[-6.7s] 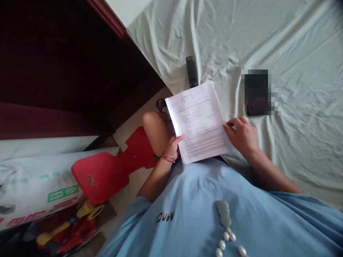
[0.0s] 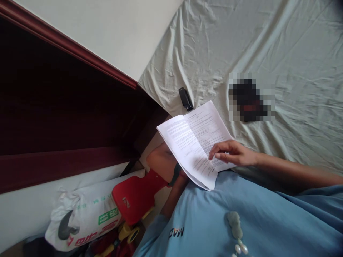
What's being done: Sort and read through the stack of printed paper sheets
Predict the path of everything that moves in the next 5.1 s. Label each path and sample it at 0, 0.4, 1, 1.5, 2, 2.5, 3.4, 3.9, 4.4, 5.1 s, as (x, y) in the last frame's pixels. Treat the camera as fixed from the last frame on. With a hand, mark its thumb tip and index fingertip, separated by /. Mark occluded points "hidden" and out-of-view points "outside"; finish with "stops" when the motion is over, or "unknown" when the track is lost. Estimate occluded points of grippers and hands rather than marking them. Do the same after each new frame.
stack of printed paper sheets: (197, 143) (195, 143) (193, 143) (203, 139) (205, 143) (208, 148) stops
right hand: (214, 157)/(209, 160) (220, 140)/(215, 132) (213, 143)/(211, 144) (217, 133)/(213, 132) (215, 137)/(215, 140) (218, 130)/(219, 136) (219, 129)/(221, 134) (219, 129)/(223, 135) (220, 128)/(219, 134) unknown

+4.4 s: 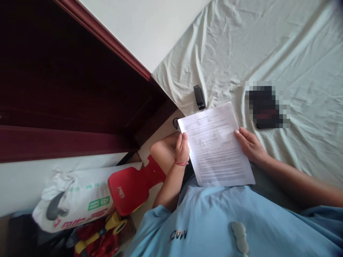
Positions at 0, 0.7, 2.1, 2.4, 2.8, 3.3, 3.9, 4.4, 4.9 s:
stack of printed paper sheets: (216, 146) (216, 147) (221, 149) (217, 147) (217, 147) (220, 147) (223, 138) (225, 135) (226, 133)
left hand: (184, 131)/(190, 131) (189, 131)/(193, 130) (192, 131)/(198, 130) (189, 130)/(194, 129) (190, 130)/(196, 130) (193, 128)/(197, 129) (198, 125)/(195, 130) (199, 121)/(195, 126) (201, 119)/(200, 123)

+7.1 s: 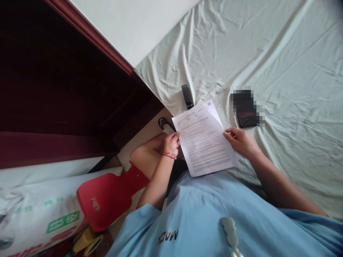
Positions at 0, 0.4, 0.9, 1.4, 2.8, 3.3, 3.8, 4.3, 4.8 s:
left hand: (183, 129)/(179, 135) (183, 130)/(180, 135) (183, 129)/(179, 134) (177, 127)/(177, 129) (184, 139)/(186, 138) (187, 144)/(188, 141) (178, 131)/(182, 130) (177, 126)/(178, 126) (179, 126)/(181, 129)
right hand: (224, 133)/(223, 135) (222, 134)/(222, 135) (221, 131)/(222, 135) (223, 132)/(225, 137) (222, 132)/(225, 138) (229, 127)/(231, 130) (229, 127)/(230, 131) (232, 129)/(234, 132) (233, 127)/(230, 130)

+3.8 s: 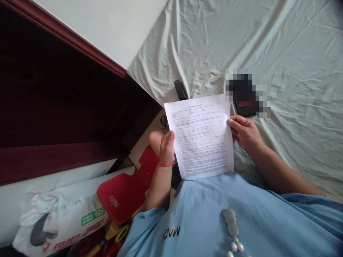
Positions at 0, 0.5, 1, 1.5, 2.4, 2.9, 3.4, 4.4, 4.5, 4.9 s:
left hand: (172, 130)/(178, 128) (171, 126)/(174, 125) (173, 125)/(177, 128) (175, 125)/(181, 124) (181, 127)/(184, 125) (189, 137)/(193, 134) (195, 158)/(200, 153) (190, 151)/(191, 145) (191, 151)/(192, 145) (192, 152)/(194, 145)
right hand: (225, 120)/(228, 124) (229, 122)/(232, 125) (229, 120)/(227, 123) (227, 121)/(227, 123) (229, 118)/(226, 118) (229, 119)/(225, 119) (227, 120)/(225, 120) (218, 128)/(220, 128) (218, 127)/(221, 129) (219, 125)/(218, 122)

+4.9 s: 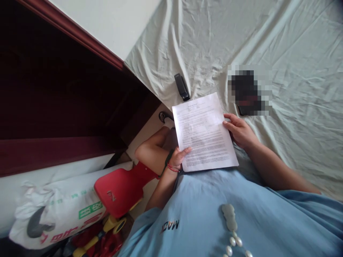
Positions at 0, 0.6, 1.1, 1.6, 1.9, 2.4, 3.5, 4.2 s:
stack of printed paper sheets: (204, 133) (204, 133) (204, 133) (205, 133) (204, 132) (200, 130) (199, 132) (190, 128)
left hand: (192, 148)/(194, 141) (191, 148)/(192, 140) (192, 149)/(193, 141) (191, 149)/(194, 141) (193, 149)/(194, 144) (173, 120)/(177, 122) unknown
right hand: (220, 122)/(219, 119) (219, 124)/(219, 118) (219, 124)/(219, 118) (219, 124)/(219, 119) (218, 124)/(218, 120) (216, 126)/(217, 126) (219, 123)/(222, 128) (216, 128)/(216, 133)

